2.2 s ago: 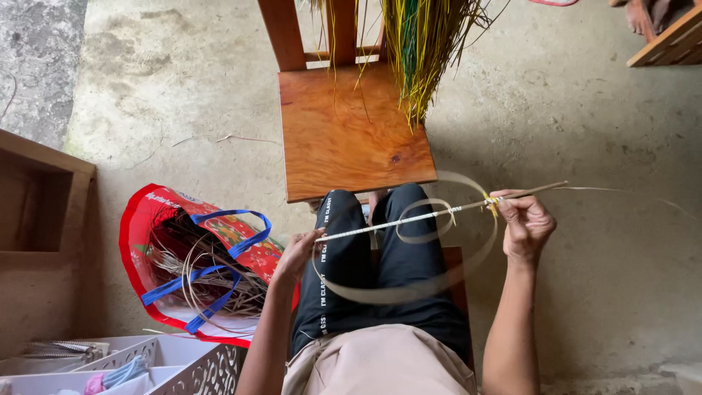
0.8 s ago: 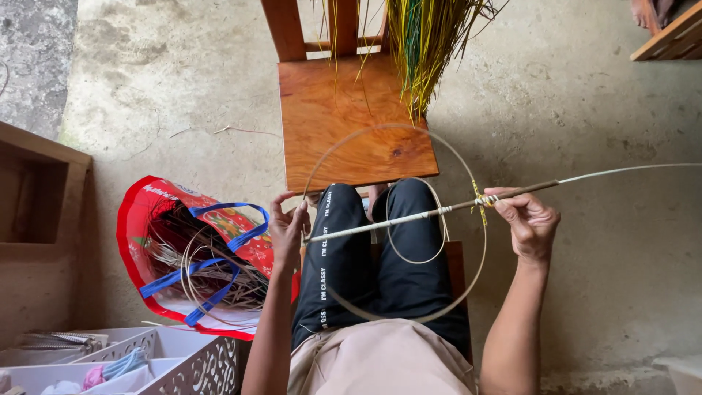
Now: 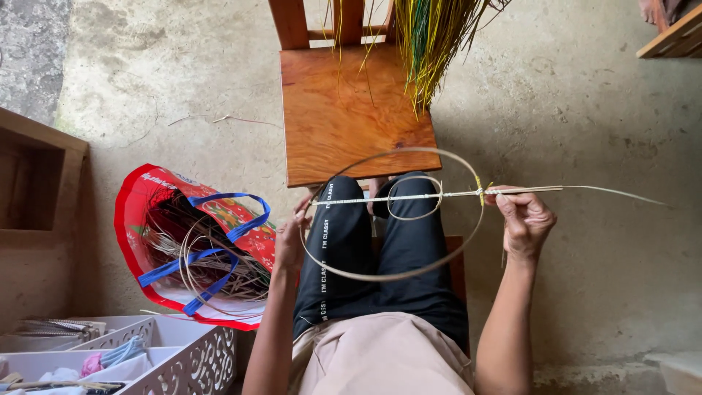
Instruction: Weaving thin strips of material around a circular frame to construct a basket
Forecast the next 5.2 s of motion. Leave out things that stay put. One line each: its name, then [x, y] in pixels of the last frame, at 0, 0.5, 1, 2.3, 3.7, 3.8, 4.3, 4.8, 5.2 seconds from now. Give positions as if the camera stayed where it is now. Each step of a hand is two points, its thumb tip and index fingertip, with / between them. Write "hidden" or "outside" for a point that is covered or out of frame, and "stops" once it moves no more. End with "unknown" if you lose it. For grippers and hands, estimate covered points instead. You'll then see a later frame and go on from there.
round hoop weaving frame with wrapped center stick: [415, 196] [415, 213] [391, 241] [357, 242] [377, 240] [377, 240] [382, 242] stops
left hand: [306, 211]/[314, 208] [327, 216]/[330, 207] [348, 220]/[354, 193] [336, 186]/[336, 175] [360, 185]/[372, 172] [361, 186]/[372, 171] [381, 183]/[381, 173] [385, 187]/[386, 181] [383, 192]/[388, 181]
right hand: [500, 195]/[502, 201] [498, 203]/[505, 209] [421, 190]/[427, 203] [361, 201]/[363, 172] [375, 195]/[377, 205] [377, 193]/[379, 202] [385, 188]/[389, 202] [383, 180]/[385, 175] [383, 177]/[388, 175]

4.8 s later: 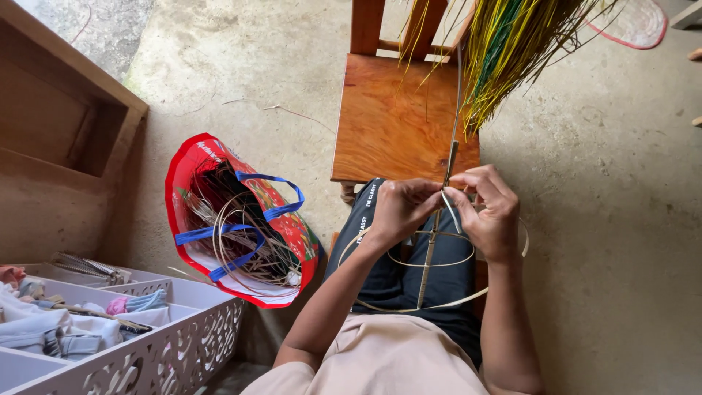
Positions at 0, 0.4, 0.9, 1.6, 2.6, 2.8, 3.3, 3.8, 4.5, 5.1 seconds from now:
round hoop weaving frame with wrapped center stick: [431, 247] [432, 248] [433, 248] [437, 249] [429, 254] [439, 223] [360, 201] [351, 202] [348, 197] [354, 221]
left hand: [443, 194]/[445, 189] [439, 198]/[447, 189] [440, 203]/[446, 194] [447, 202]/[450, 195] [463, 183]/[465, 174] [465, 147]/[465, 146] [459, 200]/[451, 201] [436, 206]/[430, 217] [434, 222]/[425, 227] [440, 220]/[435, 221]
right hand: [447, 185]/[450, 181] [448, 183]/[453, 182] [487, 168]/[484, 178] [490, 152]/[464, 162] [524, 173]/[474, 130] [532, 156]/[530, 110] [481, 195]/[466, 185] [453, 215]/[446, 220] [438, 228]/[431, 234] [445, 232]/[441, 224]

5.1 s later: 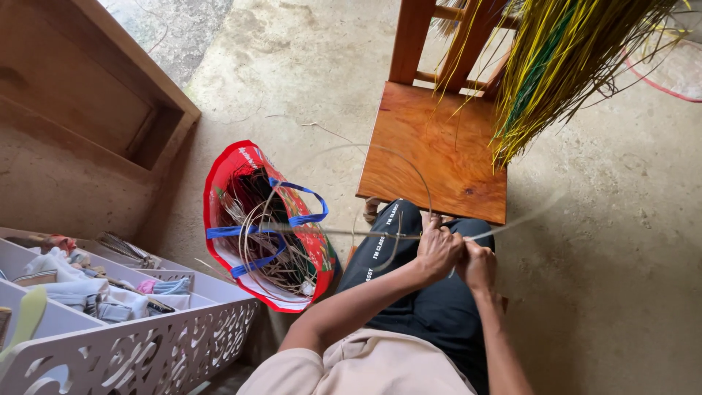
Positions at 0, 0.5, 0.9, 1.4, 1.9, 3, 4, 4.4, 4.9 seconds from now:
round hoop weaving frame with wrapped center stick: [373, 234] [368, 210] [386, 229] [372, 244] [382, 186] [441, 221] [459, 255] [456, 255] [474, 238]
left hand: [459, 243]/[454, 243] [461, 236]/[444, 240] [475, 232]/[467, 242] [458, 229]/[452, 232] [454, 184]/[453, 181] [353, 178]/[363, 180] [400, 233]/[398, 237] [403, 253]/[389, 261] [416, 258]/[418, 262]
right hand: [463, 255]/[459, 246] [468, 242]/[460, 257] [487, 235]/[479, 253] [468, 227]/[473, 237] [465, 238]/[461, 233] [541, 229]/[550, 211] [562, 234]/[562, 217] [538, 221]/[548, 205] [432, 222]/[432, 232]

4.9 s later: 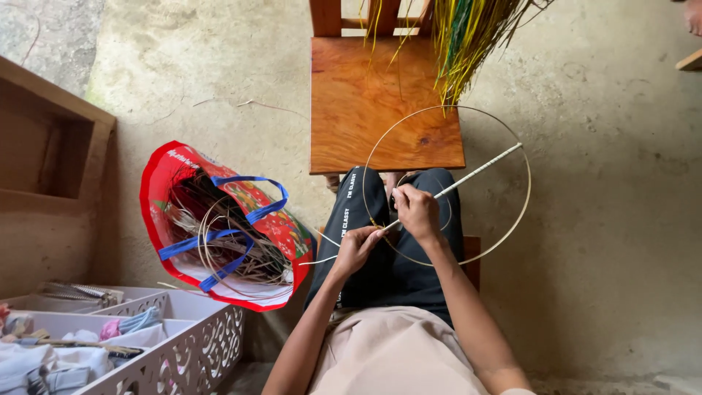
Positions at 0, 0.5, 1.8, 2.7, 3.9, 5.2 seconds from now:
round hoop weaving frame with wrapped center stick: [439, 195] [435, 182] [433, 172] [452, 200] [437, 192] [409, 182]
left hand: [385, 229]/[389, 232] [384, 226]/[391, 233] [395, 227]/[403, 229] [411, 244]/[417, 246] [406, 241]/[411, 242] [396, 230]/[402, 229]
right hand: [394, 189]/[396, 199] [400, 189]/[397, 191] [533, 181]/[556, 166] [529, 131]/[546, 124] [449, 191]/[447, 182] [467, 185]/[464, 173]

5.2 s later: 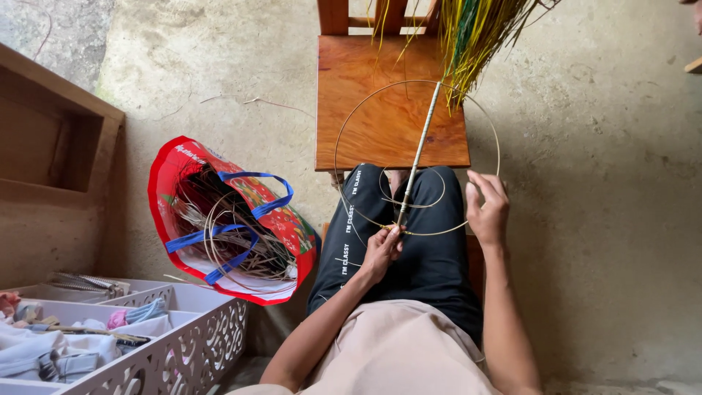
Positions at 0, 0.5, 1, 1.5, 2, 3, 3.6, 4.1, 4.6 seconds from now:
round hoop weaving frame with wrapped center stick: [412, 179] [413, 174] [413, 173] [403, 178] [397, 177] stops
left hand: [399, 227]/[405, 227] [407, 218]/[412, 216] [409, 226]/[416, 232] [423, 282]/[424, 281] [421, 321]/[420, 322] [401, 253]/[403, 268] stops
right hand: [470, 182]/[467, 171] [413, 229]/[407, 234] [411, 209]/[405, 207] [408, 212]/[402, 209] [403, 208]/[397, 206] [396, 230]/[391, 226] stops

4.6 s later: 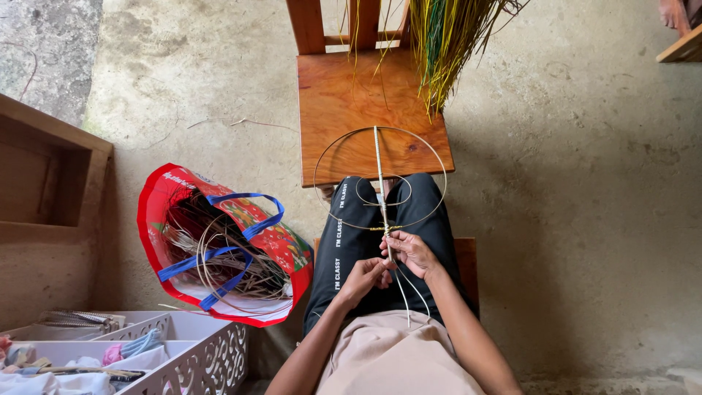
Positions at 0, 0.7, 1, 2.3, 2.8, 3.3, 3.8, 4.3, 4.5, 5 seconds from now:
round hoop weaving frame with wrapped center stick: [381, 188] [392, 180] [393, 175] [405, 178] [411, 175] [400, 178] [389, 177] [392, 143] [393, 126] [389, 142]
left hand: [391, 260]/[394, 270] [391, 253]/[396, 260] [396, 249]/[399, 253] [400, 254]/[404, 252] [398, 253]/[404, 252] [396, 248]/[401, 248] [392, 243]/[400, 252] [390, 215]/[398, 226] [388, 202]/[395, 215] [389, 209]/[395, 223]
right hand: [386, 238]/[383, 238] [387, 237]/[387, 236] [389, 237]/[390, 236] [426, 209]/[425, 204] [432, 206]/[433, 206] [475, 125]/[474, 127] [471, 60]/[470, 58] outside [497, 21]/[497, 5] outside

